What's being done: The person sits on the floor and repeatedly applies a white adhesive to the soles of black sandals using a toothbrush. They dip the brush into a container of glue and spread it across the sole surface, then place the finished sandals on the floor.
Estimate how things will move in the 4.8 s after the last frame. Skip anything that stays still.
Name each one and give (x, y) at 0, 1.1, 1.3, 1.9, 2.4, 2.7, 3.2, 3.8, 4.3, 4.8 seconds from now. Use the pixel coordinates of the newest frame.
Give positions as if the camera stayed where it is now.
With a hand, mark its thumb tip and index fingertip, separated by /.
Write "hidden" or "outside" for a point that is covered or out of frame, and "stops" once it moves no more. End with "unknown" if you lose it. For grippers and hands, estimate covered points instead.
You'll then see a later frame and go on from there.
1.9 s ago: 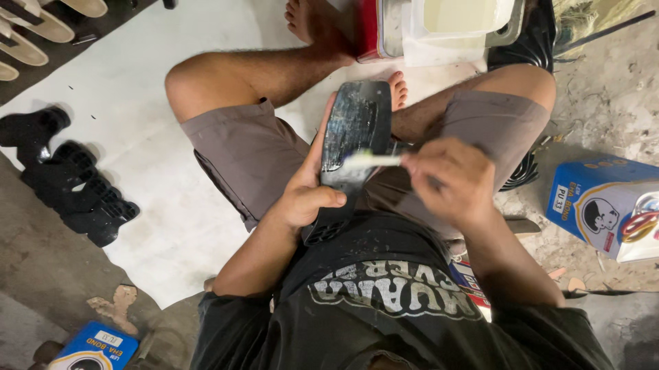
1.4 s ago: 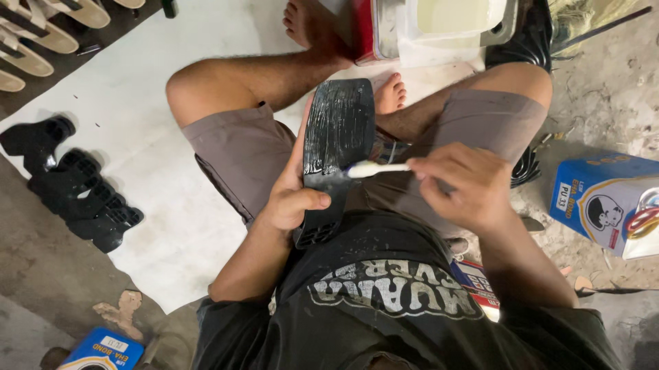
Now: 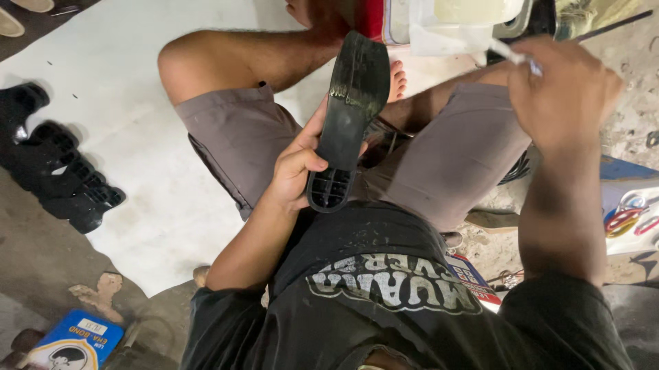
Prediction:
black sandal sole: (347, 123) (359, 129) (363, 131) (352, 124) (365, 89) (352, 99) (344, 99) (337, 98) (295, 158) (324, 184)
white and blue toothbrush: (518, 58) (393, 159) (395, 171) (412, 135) (453, 146) (433, 72) (506, 38) (419, 125) (419, 133) (399, 183)
left hand: (320, 168)/(336, 95) (292, 141)/(357, 95) (289, 135)/(361, 95) (235, 141)/(339, 95) (341, 146)/(371, 102) (344, 148)/(348, 107) (331, 144)/(341, 110) (336, 160)/(339, 121) (355, 181)/(333, 121) (355, 154)/(332, 135)
right hand: (519, 64)/(508, 48) (413, 157)/(410, 155) (413, 165)/(408, 158) (421, 144)/(420, 140) (401, 166)/(406, 140) (436, 90)/(445, 75) (507, 47)/(499, 36) (427, 139)/(427, 132) (432, 137)/(441, 130) (407, 172)/(414, 168)

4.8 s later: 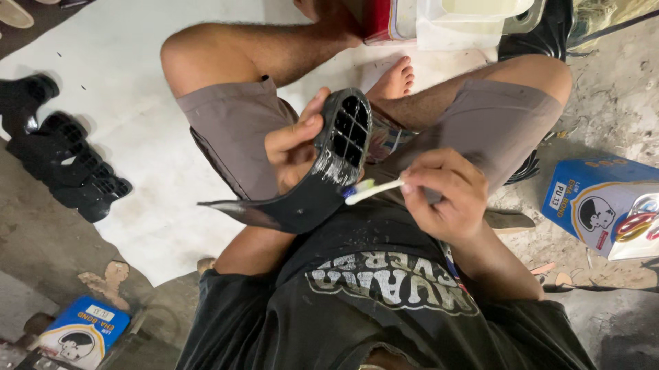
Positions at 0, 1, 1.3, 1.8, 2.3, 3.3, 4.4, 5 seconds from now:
black sandal sole: (314, 185) (70, 175) (167, 219) (143, 259) stops
white and blue toothbrush: (391, 185) (430, 89) (430, 41) (369, 101) (403, 42) outside outside (550, 13)
left hand: (347, 153)/(323, 134) (75, 166)/(93, 133) (167, 202)/(177, 192) (172, 213)/(174, 232) (355, 146)/(405, 76) (363, 129)/(380, 109) (336, 108)/(386, 81) (279, 95)/(357, 83)
right hand: (400, 173)/(408, 170) (446, 93)/(451, 83) (439, 57)/(438, 38) (364, 108)/(363, 95) (460, 88)/(449, 15) outside (551, 18)/(570, 0) (556, 13)/outside

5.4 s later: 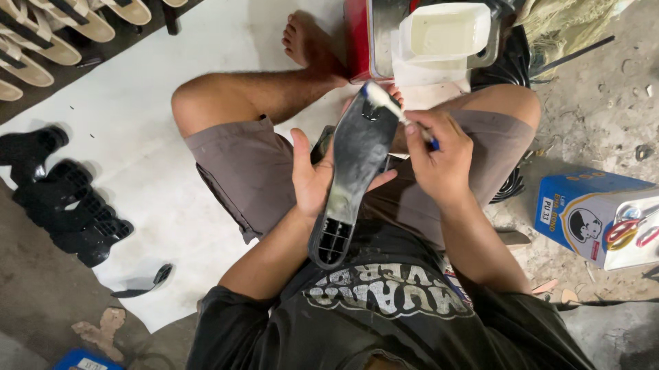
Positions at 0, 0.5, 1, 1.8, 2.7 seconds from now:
black sandal sole: (352, 175) (357, 179) (343, 183) (333, 157) (341, 141)
white and blue toothbrush: (402, 115) (418, 110) (412, 107) (391, 175) (416, 134)
left hand: (286, 134)/(353, 107) (287, 144)/(362, 121) (271, 152)/(350, 136) (254, 130)/(344, 112) (268, 139)/(338, 114)
right hand: (419, 123)/(419, 112) (426, 134)/(424, 126) (430, 126)/(429, 117) (415, 166)/(409, 161) (427, 129)/(423, 121)

